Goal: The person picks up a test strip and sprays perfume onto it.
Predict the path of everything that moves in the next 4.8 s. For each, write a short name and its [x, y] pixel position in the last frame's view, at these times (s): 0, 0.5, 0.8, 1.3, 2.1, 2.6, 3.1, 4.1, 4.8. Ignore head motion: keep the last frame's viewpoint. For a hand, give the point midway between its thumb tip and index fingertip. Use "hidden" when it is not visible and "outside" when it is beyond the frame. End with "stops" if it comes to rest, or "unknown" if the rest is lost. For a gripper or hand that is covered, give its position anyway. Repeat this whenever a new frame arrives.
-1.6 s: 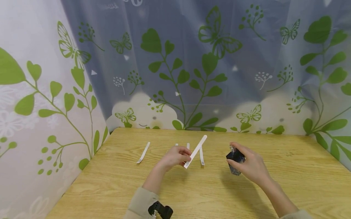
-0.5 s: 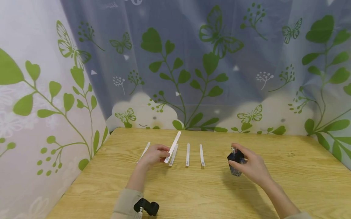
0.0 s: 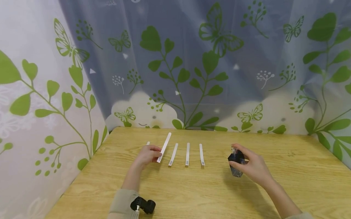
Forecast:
white paper test strip: [164, 148] [158, 148] [157, 149] [154, 151] [157, 151] stops
left hand: [163, 151] [159, 151] [159, 153] [157, 154] [156, 155] [156, 151] [164, 146] [172, 150] [172, 155]

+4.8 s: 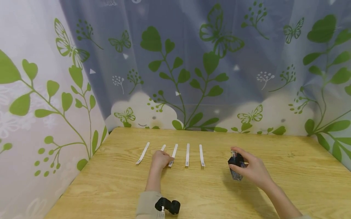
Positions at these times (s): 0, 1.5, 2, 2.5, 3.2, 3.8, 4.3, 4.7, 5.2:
white paper test strip: [174, 155] [181, 155] [180, 155] [178, 151] [178, 146] [184, 146] [192, 149] [199, 152] [205, 157]
left hand: [172, 156] [171, 157] [171, 157] [173, 154] [174, 149] [181, 150] [188, 154] [194, 157] [199, 162]

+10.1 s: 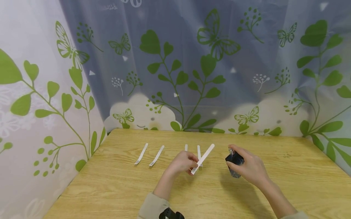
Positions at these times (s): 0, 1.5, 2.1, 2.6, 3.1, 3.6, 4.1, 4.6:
white paper test strip: [203, 159] [190, 154] [178, 150] [175, 146] [176, 147] [174, 148] [172, 150] [170, 151]
left hand: [197, 163] [190, 157] [181, 155] [176, 153] [174, 154] [172, 156] [171, 156] [169, 158]

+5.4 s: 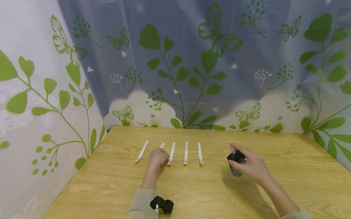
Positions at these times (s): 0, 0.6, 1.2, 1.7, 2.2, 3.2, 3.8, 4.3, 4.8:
white paper test strip: [186, 153] [186, 153] [186, 153] [186, 153] [186, 153] [186, 153] [189, 151] [195, 155] [194, 154]
left hand: [169, 155] [172, 148] [181, 148] [185, 151] [186, 153] [187, 157] [185, 159] [183, 158] [184, 156]

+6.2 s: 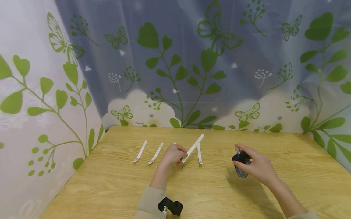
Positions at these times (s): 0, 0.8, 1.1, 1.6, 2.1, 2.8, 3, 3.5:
dark glass perfume bottle: [241, 163] [238, 158] stops
white paper test strip: [193, 148] [199, 150] [201, 151] [205, 153] [208, 154] stops
left hand: [187, 152] [192, 155] [195, 156] [198, 157] [200, 159] stops

